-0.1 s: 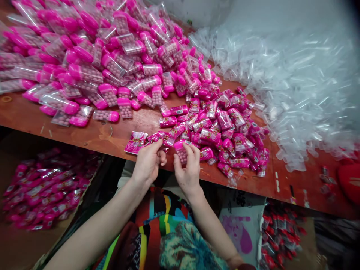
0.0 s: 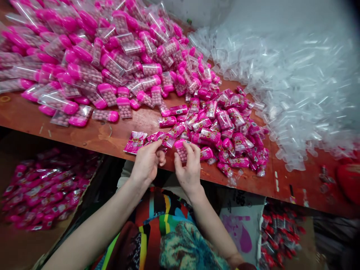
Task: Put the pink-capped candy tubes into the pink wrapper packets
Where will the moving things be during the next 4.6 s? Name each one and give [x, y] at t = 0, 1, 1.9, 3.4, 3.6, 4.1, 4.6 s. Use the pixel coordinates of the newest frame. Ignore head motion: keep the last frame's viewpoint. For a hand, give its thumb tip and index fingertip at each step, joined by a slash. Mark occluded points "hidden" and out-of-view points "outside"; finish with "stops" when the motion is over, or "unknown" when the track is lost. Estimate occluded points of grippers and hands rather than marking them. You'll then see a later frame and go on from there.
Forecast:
left hand: [166, 141]/[161, 149] [177, 146]/[172, 155] [174, 144]/[170, 155] [156, 155]/[160, 149] [159, 160]/[161, 150] [159, 160]/[160, 149] [159, 150]/[158, 139]
right hand: [178, 155]/[183, 141] [173, 159]/[181, 144] [174, 158]/[179, 143] [172, 140]/[174, 134] [162, 143]/[162, 146] [164, 142]/[165, 145] [168, 141]/[172, 142]

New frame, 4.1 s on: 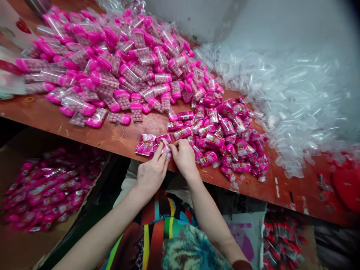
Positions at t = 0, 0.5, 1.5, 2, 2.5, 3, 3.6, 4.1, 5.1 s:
pink-capped candy tube: hidden hidden hidden hidden [172, 113] [169, 113] [183, 141] [181, 147] [175, 145]
pink printed wrapper packet: [165, 140] [169, 141] [164, 142] [170, 145] [153, 122] [144, 117] [164, 131] [172, 133] [164, 134]
left hand: [169, 161]/[169, 151] [170, 151]/[168, 141] [169, 147]/[161, 153] [178, 150]/[169, 156] [154, 124]/[145, 133] [145, 119]/[136, 128] [164, 131]/[157, 137] [173, 134]/[167, 143] [174, 140]/[169, 150]
right hand: [172, 144]/[174, 147] [178, 143]/[181, 144] [170, 146]/[169, 137] [179, 150]/[173, 141] [177, 103]/[174, 103] [168, 113]/[169, 109] [181, 144]/[184, 134] [176, 152]/[182, 139] [177, 150]/[179, 138]

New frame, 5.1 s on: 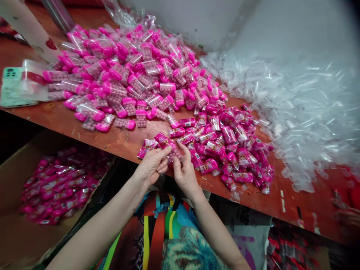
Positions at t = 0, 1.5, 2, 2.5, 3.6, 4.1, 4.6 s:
pink-capped candy tube: [173, 121] [173, 121] [167, 120] [185, 130] [185, 157] [179, 159] [176, 160]
pink printed wrapper packet: hidden [165, 144] [170, 145] [159, 138] [166, 149] [167, 147] [169, 147]
left hand: [173, 147]/[169, 156] [168, 157]/[172, 151] [168, 153]/[173, 149] [159, 149]/[163, 141] [167, 144]/[159, 154] [170, 146]/[165, 159] [172, 147]/[169, 156]
right hand: [176, 157]/[178, 145] [191, 122]/[191, 116] [172, 124]/[163, 118] [175, 130]/[175, 132] [187, 149]/[183, 152] [181, 153]/[180, 149] [178, 157]/[177, 147]

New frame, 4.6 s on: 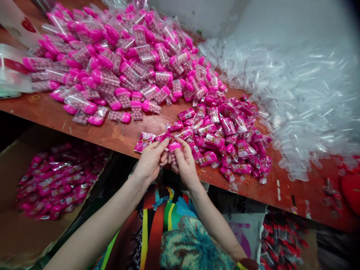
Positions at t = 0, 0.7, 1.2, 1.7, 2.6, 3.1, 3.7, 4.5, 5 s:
pink-capped candy tube: [174, 153] [173, 152] [174, 158] [175, 160] [178, 163] [188, 156] [183, 159] [179, 160] [178, 160]
pink printed wrapper packet: [167, 140] [166, 137] [166, 142] [168, 144] [169, 144] stops
left hand: [170, 140]/[167, 149] [170, 142]/[172, 153] [167, 140]/[159, 152] [168, 142]/[162, 152] [170, 141]/[164, 155] [173, 143]/[167, 152] [171, 142]/[165, 157] [180, 155]/[177, 163] [177, 152]/[177, 160]
right hand: [176, 150]/[175, 140] [175, 151]/[174, 143] [174, 165]/[169, 150] [175, 166]/[169, 153] [175, 167]/[180, 145] [189, 153]/[191, 143] [186, 156]/[188, 146] [181, 156]/[180, 145] [181, 160]/[182, 148]

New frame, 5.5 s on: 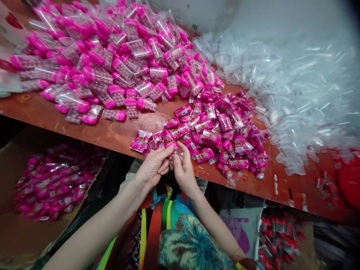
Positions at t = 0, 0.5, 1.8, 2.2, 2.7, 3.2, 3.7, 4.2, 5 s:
pink-capped candy tube: [175, 152] [174, 148] [169, 148] [170, 147] [187, 146] hidden hidden hidden hidden
pink printed wrapper packet: [169, 139] [169, 138] [168, 144] [169, 145] [187, 146] hidden hidden hidden hidden
pink printed wrapper packet: hidden hidden hidden hidden [159, 139] [159, 139] [158, 138] [158, 140] [159, 123]
left hand: [176, 148]/[174, 155] [174, 145]/[172, 153] [173, 152]/[172, 162] [176, 154]/[173, 167] [178, 156]/[183, 160] [161, 146]/[164, 146] [161, 145]/[162, 148] [161, 145]/[162, 148] [168, 129]/[159, 137]
right hand: [175, 156]/[177, 143] [172, 157]/[176, 142] [176, 153]/[174, 143] [176, 156]/[173, 147] [196, 146]/[195, 143] [164, 140]/[166, 140] [164, 139]/[166, 143] [170, 136]/[169, 138] [169, 130]/[164, 127]

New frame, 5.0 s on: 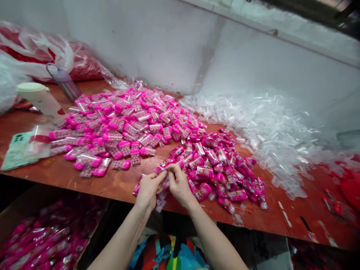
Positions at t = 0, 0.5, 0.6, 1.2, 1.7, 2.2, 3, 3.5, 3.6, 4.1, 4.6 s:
pink-capped candy tube: hidden hidden [188, 135] [183, 155] [181, 183] [178, 185] [174, 196] [174, 194] [173, 195] [173, 190] [203, 165]
pink printed wrapper packet: [162, 170] [157, 163] [158, 162] [155, 162] [164, 181] [166, 179] [165, 184] [166, 184] [166, 185] [169, 186] [202, 166]
left hand: [169, 172]/[162, 180] [160, 166]/[154, 176] [160, 166]/[155, 175] [158, 164]/[154, 171] [163, 176]/[161, 182] [166, 176]/[165, 183] [175, 187]/[172, 197] [176, 190]/[173, 200] [176, 191]/[174, 199] [174, 190]/[173, 199] [176, 195]/[177, 192]
right hand: [170, 173]/[166, 171] [182, 139]/[184, 135] [182, 138]/[185, 130] [186, 156]/[183, 148] [187, 180]/[179, 187] [185, 182]/[179, 189] [180, 189]/[177, 180] [179, 190]/[176, 182] [178, 190]/[177, 182] [177, 199]/[176, 186] [207, 176]/[209, 167]

